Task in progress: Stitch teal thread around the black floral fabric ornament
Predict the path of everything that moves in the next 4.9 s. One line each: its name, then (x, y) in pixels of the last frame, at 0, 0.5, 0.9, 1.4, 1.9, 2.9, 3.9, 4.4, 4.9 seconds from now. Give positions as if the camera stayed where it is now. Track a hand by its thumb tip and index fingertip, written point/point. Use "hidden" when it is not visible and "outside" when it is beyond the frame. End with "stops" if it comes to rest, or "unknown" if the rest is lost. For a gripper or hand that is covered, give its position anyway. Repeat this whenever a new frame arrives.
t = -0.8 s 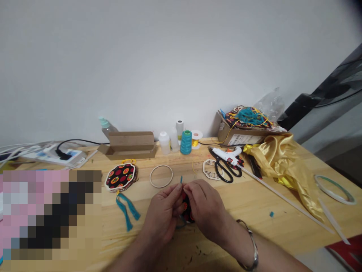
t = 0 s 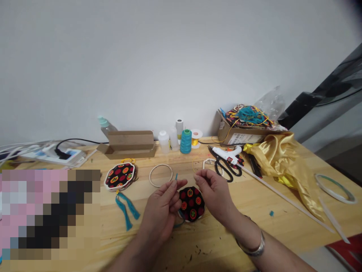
teal thread strand: (176, 180) (181, 181) (183, 183) (180, 181) (179, 181) (182, 184) (194, 171) (188, 193) (191, 206)
left hand: (180, 180)/(185, 182) (183, 184)/(188, 187) (184, 184)/(188, 193) (182, 182)/(190, 185) (182, 182)/(189, 183) (184, 187)/(187, 187) (183, 185)/(188, 181) (192, 190)/(205, 202) (195, 193)/(197, 198)
right hand: (196, 176)/(195, 181) (200, 173)/(198, 176) (187, 200)/(181, 199) (186, 201)/(183, 203) (186, 201)/(182, 203) (182, 188)/(179, 180) (213, 142)/(214, 149) (194, 177)/(193, 184) (197, 245)/(192, 253)

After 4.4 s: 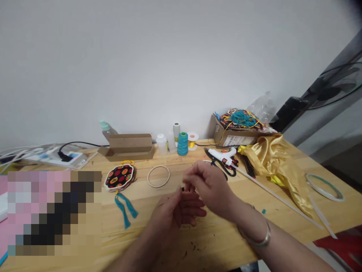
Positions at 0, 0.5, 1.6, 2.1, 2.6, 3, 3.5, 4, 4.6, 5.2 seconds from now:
teal thread strand: (183, 190) (186, 204) (180, 226) (179, 226) (179, 226) (178, 226) stops
black scissors: (219, 164) (219, 164) (219, 164) (219, 164) (219, 164) (218, 165) (216, 164) (222, 163) (217, 190) (206, 195)
left hand: (186, 189)/(199, 199) (190, 192)/(192, 196) (189, 189)/(188, 203) (185, 186)/(190, 191) (183, 185)/(187, 188) (182, 185)/(186, 189) (182, 184)/(186, 189) (180, 184)/(185, 188) (178, 182)/(183, 186) (184, 186)/(189, 189)
right hand: (188, 176)/(187, 182) (191, 240)/(187, 248) (182, 187)/(185, 195) (185, 169)/(191, 174) (201, 163)/(204, 172) (226, 171)/(226, 173) (223, 171)/(222, 168) (222, 176)/(214, 169) (212, 205)/(212, 200) (200, 206)/(212, 212)

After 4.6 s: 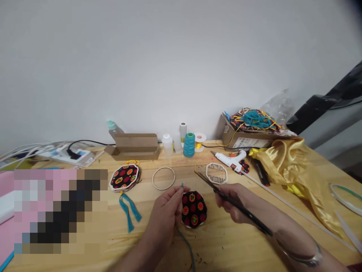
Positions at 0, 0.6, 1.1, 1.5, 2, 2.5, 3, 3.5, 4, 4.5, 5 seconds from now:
black scissors: (229, 200) (217, 207) (215, 206) (215, 205) (231, 220) (237, 198) (255, 208) stops
left hand: (184, 187)/(189, 191) (191, 192)/(196, 196) (193, 194)/(198, 197) (194, 194)/(197, 197) (182, 186)/(186, 189) (164, 182)/(189, 183) (169, 185)/(189, 181) (187, 190)/(194, 196) (189, 192)/(192, 201) (180, 187)/(184, 194) (180, 186)/(183, 193)
right hand: (222, 215)/(221, 209) (209, 217)/(221, 223) (207, 214)/(222, 222) (208, 217)/(222, 224) (229, 239)/(241, 231) (234, 201)/(229, 194) (178, 205)/(179, 205) (190, 189)/(191, 193) (201, 174)/(201, 179) (204, 186)/(203, 189) (203, 188)/(201, 192)

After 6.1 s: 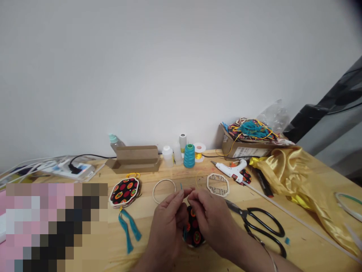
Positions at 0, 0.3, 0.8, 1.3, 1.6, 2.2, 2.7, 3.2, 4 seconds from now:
teal thread strand: (182, 188) (180, 187) (181, 188) (191, 194) (195, 198) (194, 197) (195, 198) (195, 197) (201, 195)
left hand: (185, 191)/(191, 191) (183, 192)/(191, 189) (186, 192)/(191, 191) (194, 197)/(200, 205) (198, 201)/(205, 215) (196, 199)/(203, 211) (196, 199)/(203, 210) (197, 200)/(204, 210) (201, 202)/(205, 211)
right hand: (194, 199)/(190, 207) (194, 202)/(189, 207) (193, 203)/(187, 207) (195, 191)/(192, 191) (195, 191)/(199, 200) (194, 191)/(196, 202) (195, 192)/(199, 201) (194, 191)/(199, 202) (203, 184)/(202, 188)

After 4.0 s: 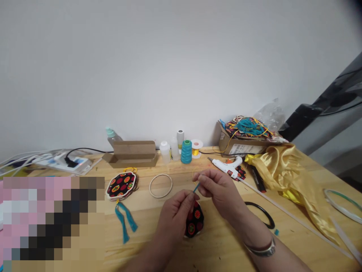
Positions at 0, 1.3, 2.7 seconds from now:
teal thread strand: (196, 188) (184, 205) (178, 200)
left hand: (196, 194)/(200, 203) (186, 193)/(188, 198) (183, 189)/(185, 195)
right hand: (198, 177)/(197, 181) (191, 239)/(182, 244) (177, 187)/(180, 192)

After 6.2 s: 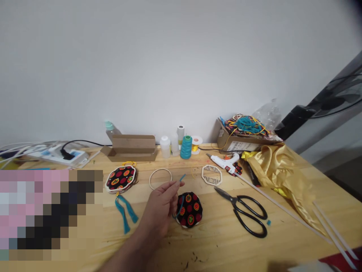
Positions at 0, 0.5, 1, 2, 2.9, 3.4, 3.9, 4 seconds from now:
teal thread strand: (182, 198) (183, 199) (182, 199) (182, 195) (184, 183) (178, 194) (210, 231) (217, 239)
teal thread spool: (186, 148) (186, 148) (186, 148) (186, 148) (188, 148) (190, 144) (192, 140) (188, 144)
left hand: (182, 181)/(184, 184) (182, 181)/(185, 184) (182, 181)/(185, 185) (181, 181)/(184, 186) (182, 185)/(187, 191) (176, 200)/(176, 211) unknown

